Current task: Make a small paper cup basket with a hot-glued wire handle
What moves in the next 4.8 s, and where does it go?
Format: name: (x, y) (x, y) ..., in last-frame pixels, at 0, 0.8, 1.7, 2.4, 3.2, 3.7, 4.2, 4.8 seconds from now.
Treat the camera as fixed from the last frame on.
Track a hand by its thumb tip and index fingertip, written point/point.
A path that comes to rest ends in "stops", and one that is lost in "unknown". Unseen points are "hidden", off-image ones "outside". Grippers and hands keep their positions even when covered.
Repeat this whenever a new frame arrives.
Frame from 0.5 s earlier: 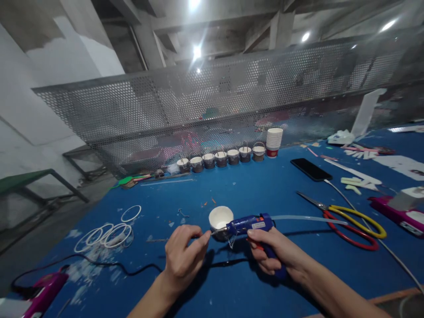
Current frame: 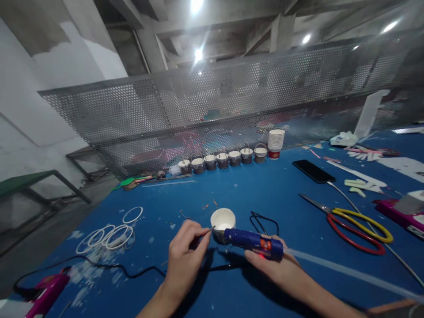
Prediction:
blue hot glue gun: (254, 242) (254, 247) (254, 246) (254, 246) (253, 245) (254, 242) (255, 244) (251, 254)
thin brown wire: (201, 236) (212, 229) (213, 229) (213, 229) (207, 246) (199, 255) (205, 261) (201, 274)
left hand: (208, 233)/(210, 238) (213, 232)/(213, 240) (215, 232)/(213, 243) (215, 229)/(215, 239) (215, 228)/(215, 237) (212, 229)/(206, 233) (204, 229)/(216, 226) (211, 234)/(207, 239)
right hand: (245, 251)/(260, 263) (245, 252)/(259, 266) (244, 252)/(259, 266) (245, 251)/(259, 265) (246, 252)/(260, 266) (246, 249)/(256, 262) (247, 251)/(257, 264) (243, 260)/(249, 271)

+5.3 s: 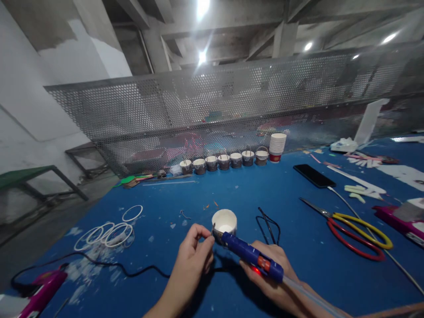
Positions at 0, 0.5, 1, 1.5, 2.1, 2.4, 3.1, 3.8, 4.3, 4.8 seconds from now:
blue hot glue gun: (252, 255) (252, 256) (252, 255) (271, 204) (247, 190) (250, 192) (246, 191) stops
thin brown wire: (212, 232) (205, 241) (164, 262) (166, 243) (176, 207) (177, 208) (193, 204) (228, 209) (247, 187) (239, 194)
left hand: (213, 234)/(209, 241) (213, 237)/(209, 244) (208, 241)/(213, 250) (191, 229)/(195, 231) (194, 203)/(197, 206) (203, 209)/(207, 210) (219, 223)/(226, 225) (216, 236)/(237, 240) (218, 240)/(220, 208) (231, 245)/(227, 217)
right hand: (245, 261)/(252, 271) (244, 261)/(251, 271) (243, 260)/(253, 271) (261, 205)/(263, 222) (244, 192)/(243, 196) (250, 197)/(251, 197) (224, 210)/(209, 204) (232, 215)/(226, 217) (238, 201)/(237, 202) (231, 209)/(232, 215)

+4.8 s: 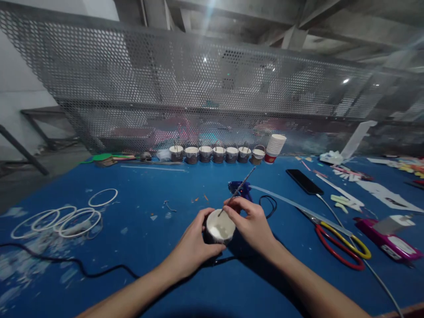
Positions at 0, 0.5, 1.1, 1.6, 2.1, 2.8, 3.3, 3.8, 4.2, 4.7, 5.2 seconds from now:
blue hot glue gun: (240, 189) (240, 189) (240, 189) (240, 189) (240, 189) (240, 189) (240, 189) (240, 189) (240, 189) (241, 189) (260, 222)
thin brown wire: (237, 191) (227, 192) (222, 192) (222, 196) (221, 202) (218, 204) (212, 205) (202, 200) (194, 201) (192, 200) (188, 198)
left hand: (219, 246)/(218, 214) (220, 246)/(220, 213) (221, 246)/(220, 213) (221, 244)/(221, 213) (211, 222)/(218, 218) (210, 217)/(214, 219) (210, 215)/(214, 220) (209, 214)/(211, 222) (209, 215)/(207, 223) (209, 214)/(208, 220) (209, 215)/(208, 218)
right hand: (227, 207)/(226, 213) (224, 208)/(221, 211) (221, 207)/(217, 210) (220, 208)/(217, 212) (220, 212)/(215, 213) (218, 213)/(213, 216) (217, 214)/(210, 216) (221, 219)/(215, 208) (238, 212)/(233, 216) (238, 196)/(236, 194) (251, 232)/(239, 233)

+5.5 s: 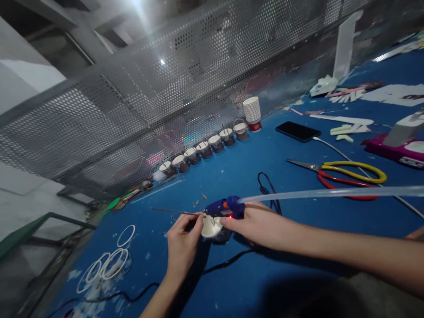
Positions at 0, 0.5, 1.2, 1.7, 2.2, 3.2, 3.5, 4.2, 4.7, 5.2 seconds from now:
right hand: (223, 219)/(224, 231) (223, 227)/(228, 240) (225, 225)/(218, 230) (225, 224)/(221, 232) (225, 224)/(220, 227) (224, 225)/(219, 229) (224, 225)/(219, 228) (223, 225)/(217, 226) (222, 225)/(220, 231) (221, 225)/(217, 228)

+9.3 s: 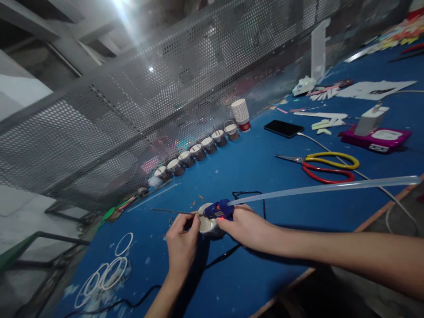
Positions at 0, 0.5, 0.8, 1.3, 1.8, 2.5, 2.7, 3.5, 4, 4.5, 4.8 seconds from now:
blue hot glue gun: (219, 210) (218, 209) (222, 207) (231, 185) (230, 184) (246, 163) (243, 168) (241, 167) (229, 184) (236, 188) (232, 190)
thin brown wire: (177, 212) (177, 212) (176, 212) (174, 213) (174, 215) (170, 219) (173, 218) (179, 215) (183, 213) stops
right hand: (220, 218)/(215, 224) (219, 218)/(213, 223) (223, 217)/(222, 226) (227, 193)/(234, 210) (227, 189)/(232, 202) (240, 171)/(240, 187) (238, 176)/(237, 191) (237, 175)/(238, 180) (230, 188)/(231, 190) (247, 198)/(239, 190) (272, 136)/(272, 130)

